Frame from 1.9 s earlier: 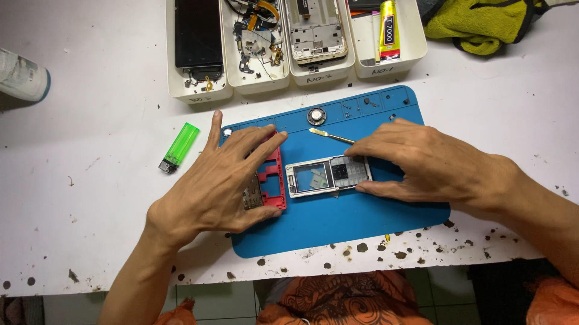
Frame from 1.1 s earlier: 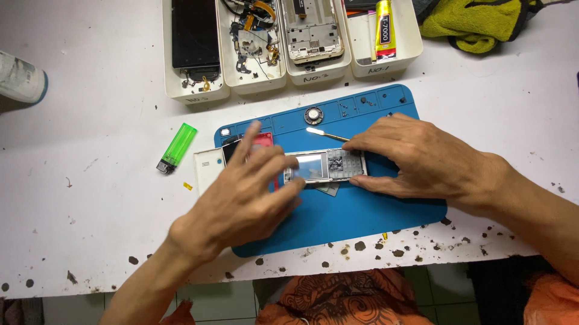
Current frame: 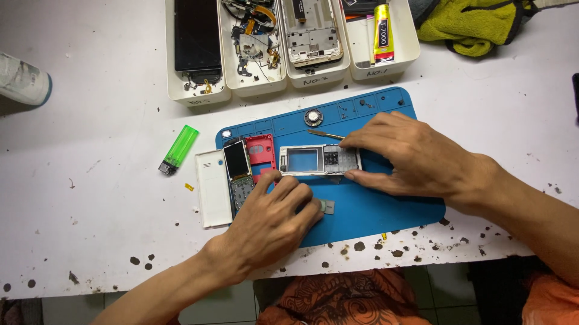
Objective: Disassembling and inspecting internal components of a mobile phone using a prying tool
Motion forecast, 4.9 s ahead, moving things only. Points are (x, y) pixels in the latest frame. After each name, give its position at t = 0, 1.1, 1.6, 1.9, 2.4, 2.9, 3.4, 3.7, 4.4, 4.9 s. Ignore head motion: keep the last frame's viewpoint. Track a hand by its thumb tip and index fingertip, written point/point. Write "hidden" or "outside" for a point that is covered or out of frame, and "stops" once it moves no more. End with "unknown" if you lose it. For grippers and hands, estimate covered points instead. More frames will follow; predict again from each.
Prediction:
white phone front housing: (320, 161) (321, 146) (314, 142) (312, 140) (309, 140) (314, 146) (317, 146) (322, 149) stops
gray rubber keypad membrane: (346, 159) (338, 170) (328, 170) (325, 169) (321, 168) (325, 173) (329, 168) (328, 169) hidden hidden
left hand: (323, 210)/(312, 204) (305, 162)/(271, 110) (307, 171)/(307, 148) (307, 169)/(309, 147) (307, 168)/(308, 149) (311, 175)/(313, 154) (316, 178)/(316, 155) (320, 181)/(322, 158) stops
right hand: (350, 178)/(342, 145) (352, 153)/(342, 162) (346, 164)/(330, 160) (344, 172)/(332, 139) (345, 173)/(335, 164) (346, 177)/(342, 165) (339, 179)/(327, 171) (332, 182)/(329, 174) (333, 184)/(336, 175) (335, 180)/(334, 173)

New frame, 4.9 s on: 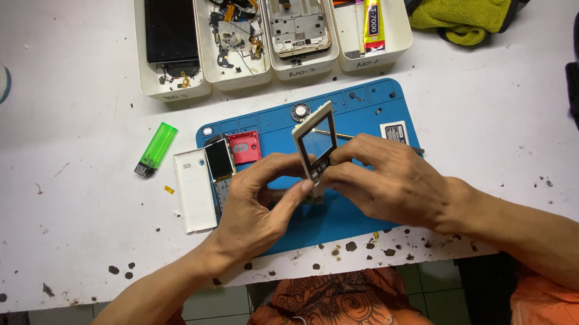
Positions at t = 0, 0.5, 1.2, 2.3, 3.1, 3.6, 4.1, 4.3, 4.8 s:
white phone front housing: (317, 147) (278, 119) (287, 125) (336, 155) (332, 141) (334, 118) (333, 123) (331, 127) (348, 126)
gray rubber keypad membrane: hidden (297, 149) (303, 157) (324, 172) (323, 167) (323, 151) (329, 156) (330, 169) (326, 164)
left hand: (310, 184)/(314, 161) (277, 159)/(274, 134) (282, 158)/(282, 133) (330, 200)/(327, 178) (327, 185)/(321, 157) (333, 164)/(323, 132) (332, 168)/(317, 152) (321, 163)/(322, 157) (322, 175)/(326, 166)
right hand: (327, 181)/(326, 174) (340, 186)/(322, 177) (339, 185)/(328, 174) (330, 200)/(315, 130) (332, 181)/(322, 131) (341, 154)/(332, 116) (341, 161)/(332, 129) (340, 158)/(327, 127) (336, 153)/(329, 124)

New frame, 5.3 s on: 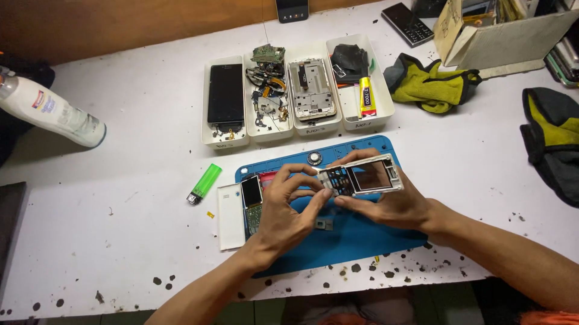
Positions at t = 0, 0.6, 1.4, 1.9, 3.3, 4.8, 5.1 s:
white phone front housing: (360, 178) (360, 200) (346, 209) (350, 206) (351, 208) (347, 210) (345, 206)
gray rubber keypad membrane: (324, 180) (318, 187) (318, 187) (327, 177) (337, 180) (328, 186) (328, 182)
left hand: (326, 189)/(325, 185) (321, 191)/(321, 180) (324, 185)/(319, 184) (335, 178)/(339, 169) (340, 177)/(337, 176) (337, 180)/(339, 176) (335, 176)/(336, 171)
right hand: (336, 199)/(338, 160) (330, 210)/(328, 174) (352, 206)/(332, 169) (346, 187)/(333, 177) (345, 183)/(343, 191) (348, 184)/(340, 184) (348, 182)/(338, 182)

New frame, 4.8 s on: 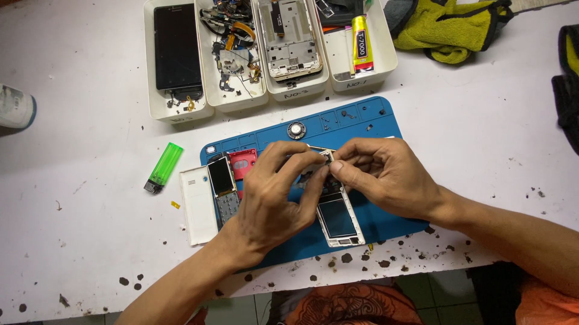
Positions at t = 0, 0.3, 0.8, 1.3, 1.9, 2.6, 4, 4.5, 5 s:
white phone front housing: (336, 200) (333, 196) (334, 199) (331, 200) (335, 202) (329, 197) (312, 191) (318, 190) (327, 191)
gray rubber keypad membrane: (311, 173) (311, 168) hidden hidden hidden (307, 172) (300, 167) (308, 173) hidden
left hand: (322, 165)/(325, 160) (319, 159)/(320, 154) (325, 165)/(326, 160) (328, 163)/(328, 162) (327, 165)/(324, 161) (315, 159)/(318, 161) (311, 158)/(321, 151) (320, 164)/(323, 160) (325, 165)/(328, 166)
right hand: (337, 166)/(328, 165) (336, 164)/(325, 163) (336, 167)/(327, 168) (337, 162)/(326, 170) (336, 164)/(329, 171) (339, 160)/(330, 167) (334, 159)/(314, 148) (335, 168)/(323, 158) (339, 168)/(329, 150)

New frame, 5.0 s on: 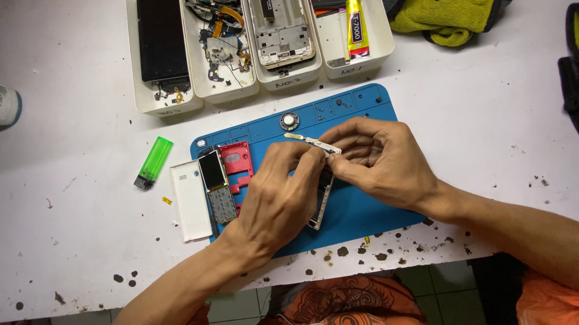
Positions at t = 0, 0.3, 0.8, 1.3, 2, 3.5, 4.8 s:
left hand: (317, 157)/(321, 158) (314, 155)/(320, 154) (311, 153)/(316, 152) (307, 151)/(311, 149) (306, 150)/(307, 148) (312, 161)/(311, 143) (307, 160)/(308, 141)

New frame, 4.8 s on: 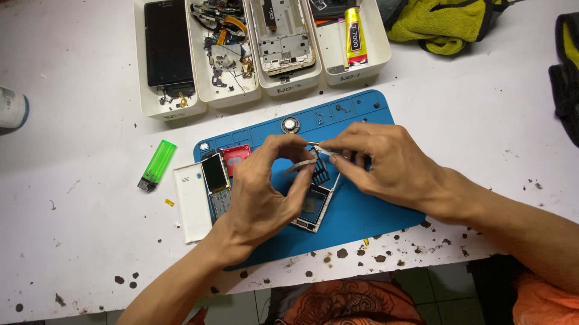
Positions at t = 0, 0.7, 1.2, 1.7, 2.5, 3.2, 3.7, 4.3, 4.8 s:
gray rubber keypad membrane: (302, 163) (302, 167) (304, 167) (299, 180) (305, 172) (311, 164) (292, 166) (301, 179) (302, 165)
left hand: (308, 163)/(308, 144) (309, 163)/(317, 158) (309, 161)/(319, 163) (314, 163)/(317, 165) (319, 161)/(307, 169) (315, 161)/(314, 163) (298, 158)/(303, 153) (314, 166)/(318, 162) (310, 161)/(311, 157)
right hand: (332, 154)/(321, 143) (329, 167)/(314, 154) (329, 172)/(317, 153) (323, 172)/(316, 156) (324, 177)/(314, 149) (326, 177)/(318, 149) (328, 171)/(312, 162) (324, 168)/(312, 151) (326, 170)/(318, 154)

